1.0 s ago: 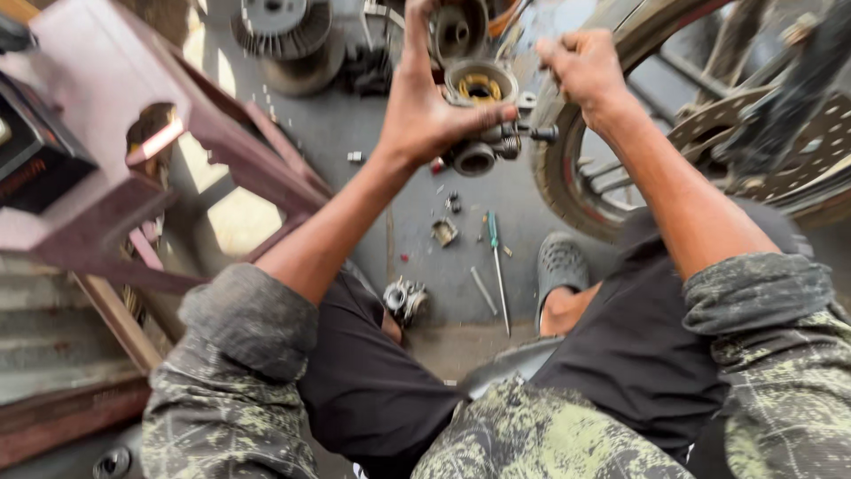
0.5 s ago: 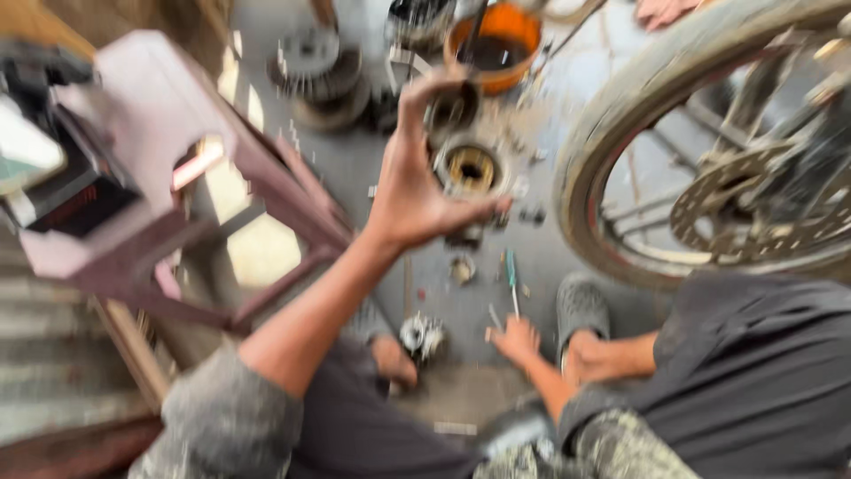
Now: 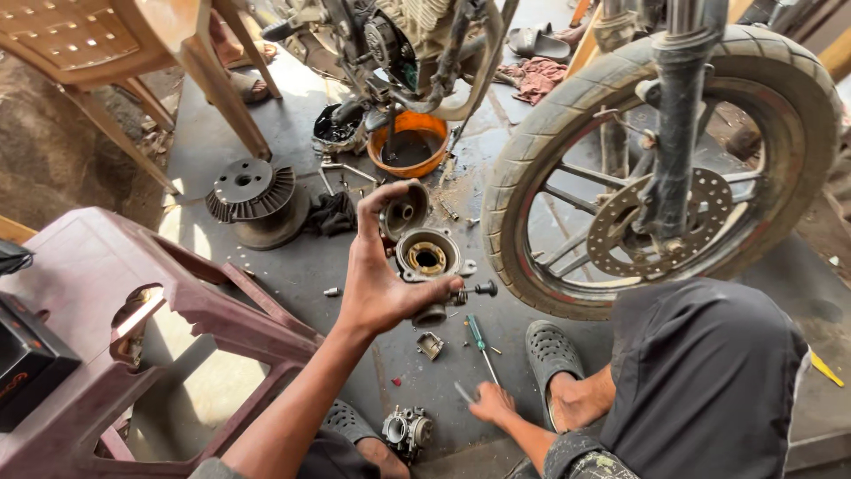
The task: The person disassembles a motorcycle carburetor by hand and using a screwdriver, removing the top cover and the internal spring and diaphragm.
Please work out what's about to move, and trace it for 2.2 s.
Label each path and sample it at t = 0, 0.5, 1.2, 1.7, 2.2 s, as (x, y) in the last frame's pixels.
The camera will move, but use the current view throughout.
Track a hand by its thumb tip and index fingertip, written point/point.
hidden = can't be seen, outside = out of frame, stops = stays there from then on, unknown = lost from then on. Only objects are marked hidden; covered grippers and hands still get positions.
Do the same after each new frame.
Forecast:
metal carburetor body: (429, 269) (447, 270) (449, 260) stops
round carburetor top cover: (406, 209) (421, 208) (423, 202) stops
long coil spring: (465, 395) (539, 221) (456, 223) (473, 201) (466, 222)
left hand: (462, 280)/(404, 189) (483, 278)/(424, 185) (485, 269)/(423, 179) (487, 267)/(431, 177) (481, 269)/(418, 174)
right hand: (470, 404)/(478, 394) (532, 201)/(530, 208) (465, 236)/(454, 216) (514, 156)/(459, 163) (435, 202)/(422, 177)

